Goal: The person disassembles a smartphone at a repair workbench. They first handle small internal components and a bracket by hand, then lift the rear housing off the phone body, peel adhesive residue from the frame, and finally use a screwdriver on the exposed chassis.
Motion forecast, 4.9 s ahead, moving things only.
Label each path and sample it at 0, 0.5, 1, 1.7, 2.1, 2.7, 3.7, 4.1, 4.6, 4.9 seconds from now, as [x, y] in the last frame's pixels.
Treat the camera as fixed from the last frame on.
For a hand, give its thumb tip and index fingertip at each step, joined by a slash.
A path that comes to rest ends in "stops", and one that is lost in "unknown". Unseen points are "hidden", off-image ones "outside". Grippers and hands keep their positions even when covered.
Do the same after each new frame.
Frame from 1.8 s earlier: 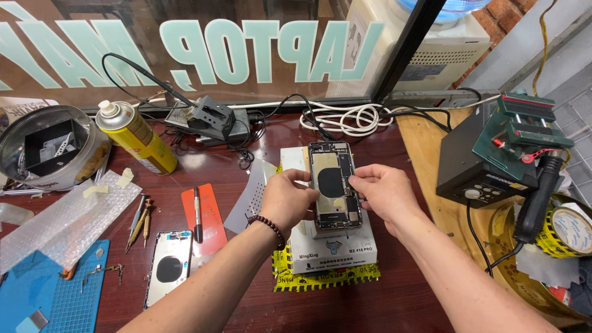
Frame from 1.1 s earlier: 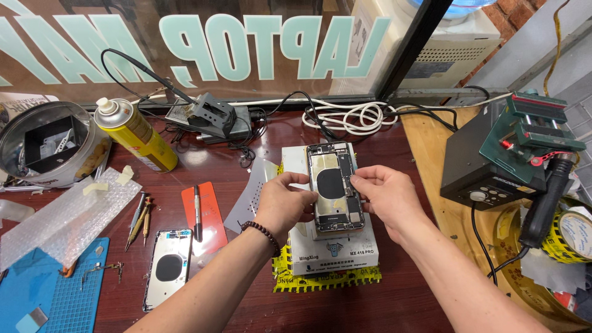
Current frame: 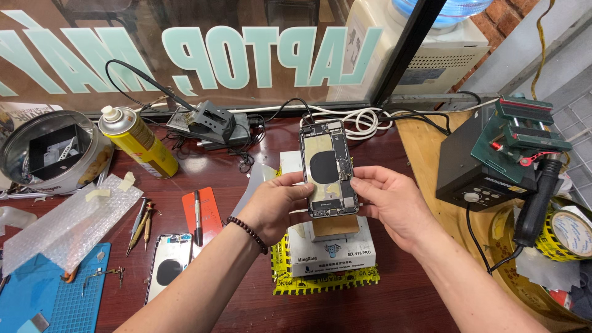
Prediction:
opened phone chassis with internal components: [328, 169] [331, 168] [331, 171] [330, 187] [328, 189] [322, 188] stops
black phone rear housing with silver interior: [168, 270] [168, 270] [168, 270] [168, 270] [168, 270] [170, 270] [272, 193] [274, 200] [267, 200] [274, 200]
left hand: [311, 185]/[315, 179] [313, 185]/[319, 179] [314, 185]/[313, 184] [318, 202]/[310, 197] [294, 202]/[289, 205] [154, 263]/[146, 262] [255, 182]/[261, 187] [254, 189]/[268, 192] [245, 188]/[261, 191] [253, 189]/[268, 191]
right hand: [357, 180]/[349, 176] [359, 180]/[351, 176] [359, 183]/[351, 180] [352, 199]/[350, 194] [350, 196]/[350, 196] [320, 178]/[318, 183] [300, 198]/[287, 196] [340, 184]/[337, 193] [348, 185]/[347, 186] [327, 197]/[323, 195]

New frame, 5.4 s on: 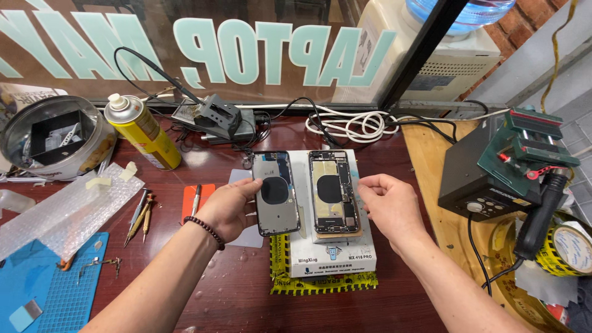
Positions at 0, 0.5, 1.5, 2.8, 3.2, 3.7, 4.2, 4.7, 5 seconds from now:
black phone rear housing with silver interior: [275, 192] [275, 185] [295, 188] [307, 164] [314, 163] [323, 162] [329, 171] [331, 174] [335, 177]
left hand: [258, 181]/[270, 184] [256, 171]/[268, 174] [273, 173]/[286, 176] [293, 177]/[304, 177] [301, 178]/[313, 174] [320, 173]/[329, 171] [328, 166]/[315, 133] [322, 177]/[328, 158] [324, 178]/[332, 163]
right hand: [359, 188]/[358, 188] [350, 196]/[356, 191] [339, 180]/[335, 176] [334, 177]/[323, 183] [341, 178]/[328, 183] [306, 200]/[319, 156] [319, 200]/[307, 172] [316, 210]/[320, 173] [317, 209]/[333, 173]

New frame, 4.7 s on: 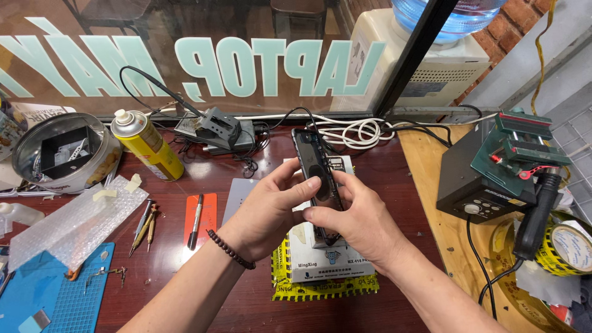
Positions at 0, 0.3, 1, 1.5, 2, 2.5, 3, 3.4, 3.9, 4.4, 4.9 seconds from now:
black phone rear housing with silver interior: [317, 176] [322, 179] [320, 182] [322, 181] [298, 186] [283, 178] [278, 178] [279, 176] [273, 179] [255, 182] [273, 184]
left hand: [315, 182]/[321, 163] [317, 182]/[325, 169] [299, 174]/[313, 170] [299, 176]/[313, 173] [312, 169]/[306, 171] [281, 151]/[288, 166] [276, 149]/[283, 169] [278, 147]/[287, 171] [268, 149]/[276, 176] [248, 139]/[259, 165] [265, 162]/[277, 168]
right hand: [311, 213]/[315, 179] [312, 213]/[328, 178] [347, 177]/[341, 163] [346, 178]/[340, 166] [309, 193]/[304, 180] [306, 218]/[300, 191] [299, 210]/[290, 191] [295, 217]/[289, 201] [281, 223]/[279, 194] [356, 171]/[355, 172] [349, 204]/[349, 202]

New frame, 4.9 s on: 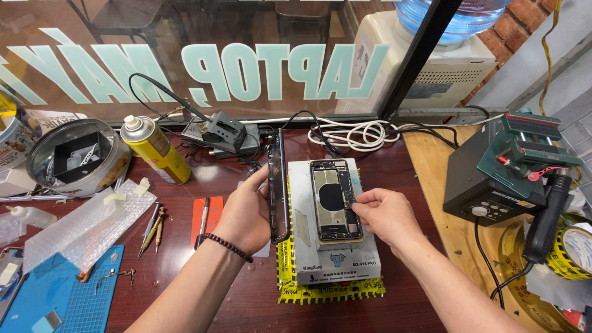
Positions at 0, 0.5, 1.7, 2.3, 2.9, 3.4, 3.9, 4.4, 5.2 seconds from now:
opened phone chassis with internal components: [336, 200] [358, 192] [157, 239] [147, 259] [144, 260] [136, 264] stops
black phone rear housing with silver interior: [278, 187] [295, 197] [91, 248] [103, 254] [105, 251] [128, 258] [147, 250] [154, 249] [175, 202]
bubble wrap pouch: [78, 228] [78, 228] [78, 228] [78, 228] [78, 228] [78, 228] [78, 228] [78, 228] [91, 226]
left hand: [269, 165]/[281, 171] [270, 183]/[283, 181] [45, 239]/[65, 235] [66, 239]/[84, 235] [67, 236]/[85, 233] [93, 242]/[110, 238] [117, 233]/[130, 231] [131, 228]/[144, 227] [109, 210]/[100, 182]
right hand: [354, 206]/[354, 205] [376, 197]/[371, 199] [230, 230]/[232, 228] [218, 257]/[219, 259] [210, 261]/[211, 262] [205, 252]/[209, 259] [154, 239]/[160, 243] [156, 230]/[155, 235] [188, 194]/[182, 195]

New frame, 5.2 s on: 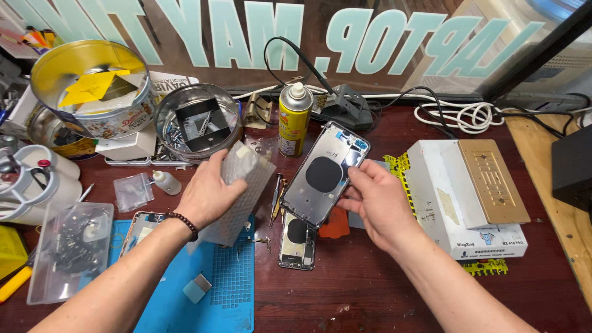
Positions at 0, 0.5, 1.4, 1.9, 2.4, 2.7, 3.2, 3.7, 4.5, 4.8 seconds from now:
black phone rear housing with silver interior: [325, 175] [322, 129] [293, 163] [246, 220] [183, 248] [195, 261] [191, 263] [191, 263] hidden hidden
bubble wrap pouch: [227, 194] [217, 218] [248, 245] [231, 238] [173, 252] [184, 262] [189, 266] stops
rose gold phone housing with taped parts bag: [141, 236] [141, 236] [141, 236] [141, 236] [141, 236] [141, 236] [149, 241] [144, 235] [266, 172] [274, 172]
left hand: [244, 179]/[225, 150] [224, 150]/[270, 181] [257, 156]/[310, 193] [243, 149]/[296, 184] [215, 205]/[186, 201] [224, 228]/[182, 204] [164, 231]/[143, 215] [168, 243]/[125, 206] [267, 183]/[269, 169] [271, 187]/[275, 169]
right hand: [351, 168]/[341, 168] [349, 119]/[340, 125] [316, 161]/[327, 116] [292, 178]/[285, 174] [307, 213]/[312, 215] [307, 231]/[322, 233] [316, 225]/[323, 226] [291, 213]/[292, 219] [290, 158]/[279, 154] [294, 167]/[287, 156]

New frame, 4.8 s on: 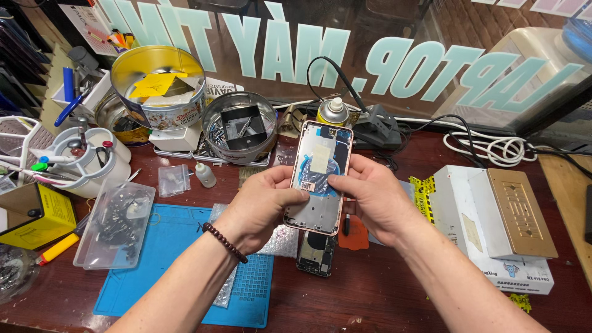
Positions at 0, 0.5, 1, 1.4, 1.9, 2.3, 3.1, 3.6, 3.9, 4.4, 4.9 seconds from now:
rose gold phone housing with taped parts bag: [319, 178] [317, 182] [328, 186] [328, 182] [323, 184] [327, 178] [330, 177] [335, 177] [338, 181] [352, 186] [348, 187]
left hand: [306, 194]/[311, 178] [306, 198]/[310, 182] [307, 190]/[311, 182] [309, 192]/[309, 181] [309, 196]/[307, 184] [306, 186]/[314, 177] [306, 185]/[319, 172] [305, 183]/[321, 173] [309, 185]/[321, 175] [327, 189]/[337, 179] [319, 192]/[322, 177]
right hand: [330, 177]/[324, 167] [328, 181]/[325, 166] [331, 186]/[330, 169] [330, 182]/[329, 166] [325, 188]/[324, 169] [337, 173]/[329, 169] [346, 174]/[329, 171] [350, 170]/[333, 169] [351, 174]/[335, 172] [358, 174]/[341, 171] [359, 174]/[341, 169]

